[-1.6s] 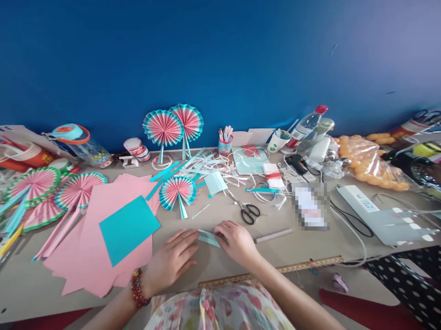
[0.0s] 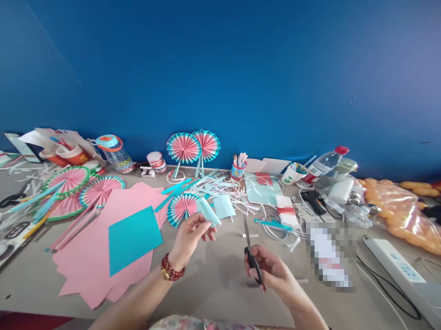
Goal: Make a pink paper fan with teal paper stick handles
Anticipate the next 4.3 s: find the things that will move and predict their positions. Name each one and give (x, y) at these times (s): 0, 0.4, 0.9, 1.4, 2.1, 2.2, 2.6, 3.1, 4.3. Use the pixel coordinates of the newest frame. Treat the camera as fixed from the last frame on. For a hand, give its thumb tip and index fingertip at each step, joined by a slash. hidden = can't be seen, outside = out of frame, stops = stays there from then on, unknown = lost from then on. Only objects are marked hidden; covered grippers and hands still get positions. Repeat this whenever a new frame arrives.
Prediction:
light teal paper strip: (209, 212) (211, 215) (217, 221) (217, 222) (216, 222) (216, 222) (216, 223) (215, 223) (216, 228)
black-handled scissors: (251, 256) (234, 264) (232, 261) (231, 262) stops
left hand: (212, 221)/(210, 227) (213, 225)/(210, 231) (220, 231)/(214, 237) (218, 232)/(215, 237) (218, 231)/(215, 236) (218, 232)/(216, 236) (218, 232)/(215, 237) (217, 229)/(217, 236) (217, 227)/(215, 241)
right hand: (252, 270)/(250, 264) (234, 276)/(236, 273) (236, 266)/(230, 273) (233, 266)/(230, 272) (231, 268)/(231, 275) stops

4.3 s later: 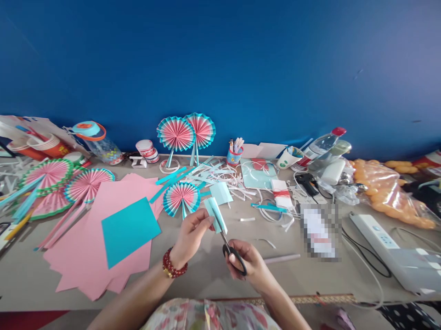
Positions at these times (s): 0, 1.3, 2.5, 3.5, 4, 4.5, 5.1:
light teal paper strip: (214, 215) (218, 220) (218, 222) (218, 238) (219, 244) (220, 262) (216, 255)
black-handled scissors: (228, 248) (229, 249) (229, 246) (252, 224) stops
left hand: (215, 215)/(214, 228) (218, 221)/(215, 234) (218, 222)/(216, 235) (219, 236)/(215, 240) (219, 239)/(213, 245) (217, 248)/(210, 258) (214, 246)/(208, 254)
right hand: (228, 254)/(231, 261) (227, 253)/(231, 260) (225, 248)/(229, 255) (254, 228)/(259, 226) (241, 229)/(242, 232) (219, 244)/(223, 247) (242, 241)/(242, 246)

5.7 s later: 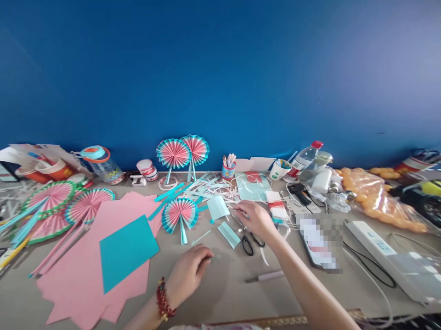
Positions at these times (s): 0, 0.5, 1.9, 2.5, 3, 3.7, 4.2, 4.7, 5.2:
light teal paper strip: (209, 258) (213, 254) (212, 249) (211, 259) (211, 259) (211, 259) (211, 259) (216, 260) (208, 258)
white double-sided tape strip: hidden hidden hidden hidden (272, 205) (235, 227) (223, 244) (234, 242) (222, 247)
narrow teal paper scraps: (266, 219) (266, 219) (266, 219) (266, 219) (246, 212) (226, 181) stops
curled white backing strip: hidden hidden hidden hidden (275, 238) (269, 230) stops
left hand: (207, 258)/(212, 261) (208, 257)/(214, 260) (206, 253)/(209, 254) (211, 252)/(218, 244) (237, 197)/(242, 200) (229, 223)/(231, 220) (210, 244)/(214, 235) (207, 263)/(212, 264) (206, 260)/(210, 258)
right hand: (236, 210)/(232, 209) (212, 212)/(213, 206) (275, 208)/(285, 215) (270, 202)/(274, 213) (289, 200)/(290, 211) (246, 233)/(244, 235) (232, 251)/(233, 259) (241, 251)/(239, 255) (231, 256)/(230, 263)

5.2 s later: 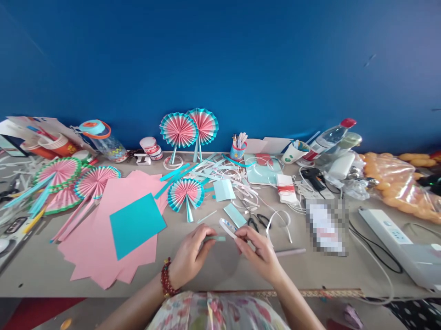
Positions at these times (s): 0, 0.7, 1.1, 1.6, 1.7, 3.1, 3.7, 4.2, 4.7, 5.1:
light teal paper strip: (215, 238) (213, 224) (216, 219) (218, 220) (218, 220) (220, 221) (217, 220) (216, 223) (191, 214) (203, 219)
white double-sided tape strip: (229, 228) (231, 231) (228, 232) (228, 233) (227, 233) (226, 228) (222, 227) (219, 229) (220, 220) (219, 226)
left hand: (213, 239)/(216, 238) (209, 225)/(210, 223) (220, 231)/(221, 232) (219, 231)/(218, 236) (219, 231)/(218, 236) (217, 235)/(222, 236) (214, 232)/(220, 235) (212, 233)/(218, 236) (192, 226)/(189, 231) (206, 233)/(205, 237)
right hand: (239, 238)/(237, 244) (242, 239)/(241, 241) (238, 240)/(235, 241) (237, 235)/(234, 237) (236, 234)/(234, 238) (232, 226)/(231, 235) (228, 226)/(228, 234) (223, 225)/(223, 233) (225, 230)/(221, 230) (223, 231)/(223, 232)

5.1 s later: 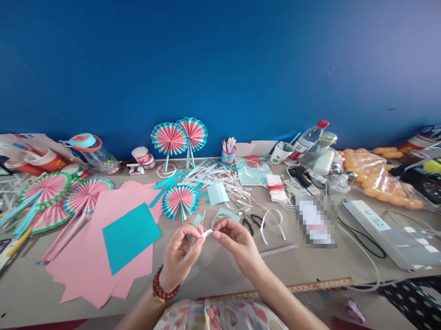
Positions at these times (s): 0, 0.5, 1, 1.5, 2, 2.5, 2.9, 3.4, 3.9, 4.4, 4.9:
light teal paper strip: (196, 222) (200, 222) (203, 222) (210, 227) (211, 228) (211, 228) (210, 228) (210, 230) (210, 231) (212, 237) (211, 234)
white double-sided tape strip: (213, 227) (213, 227) (219, 229) (220, 235) (221, 235) (218, 231) (217, 230) (216, 229) (215, 229) (214, 227) (214, 225)
left hand: (200, 236)/(199, 239) (203, 235)/(204, 237) (200, 230)/(200, 223) (206, 231)/(212, 227) (208, 230)/(213, 227) (211, 229)/(212, 230) (209, 228)/(210, 231) (210, 229)/(209, 237) (210, 230)/(210, 240) (214, 238)/(215, 247) (212, 235)/(214, 243)
right hand: (217, 232)/(217, 233) (215, 227)/(219, 230) (226, 224)/(227, 225) (217, 226)/(220, 229) (217, 225)/(221, 227) (216, 225)/(220, 227) (218, 223)/(219, 224) (213, 225)/(217, 228) (215, 222)/(216, 229) (217, 230)/(218, 240) (220, 235)/(217, 235)

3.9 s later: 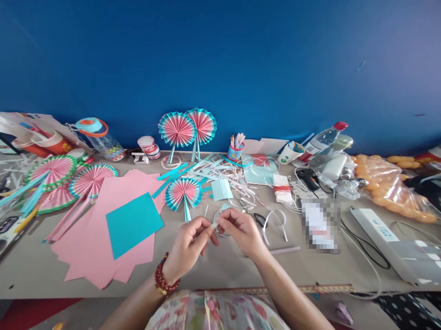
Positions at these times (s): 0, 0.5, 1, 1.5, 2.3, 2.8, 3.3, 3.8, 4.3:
light teal paper strip: (214, 226) (215, 232) (214, 230) (215, 229) (217, 235) (219, 237) (219, 233) stops
left hand: (214, 226)/(213, 235) (218, 233)/(217, 242) (216, 231)/(216, 239) (216, 231)/(220, 237) (215, 235)/(214, 248) (211, 238)/(217, 240) (214, 236)/(221, 236) stops
right hand: (219, 219)/(220, 225) (221, 226)/(221, 235) (224, 232)/(221, 231) (224, 232)/(217, 229) (223, 235)/(222, 229) (223, 233)/(225, 229) (225, 232)/(225, 231) (227, 233)/(225, 234) (226, 234)/(224, 234)

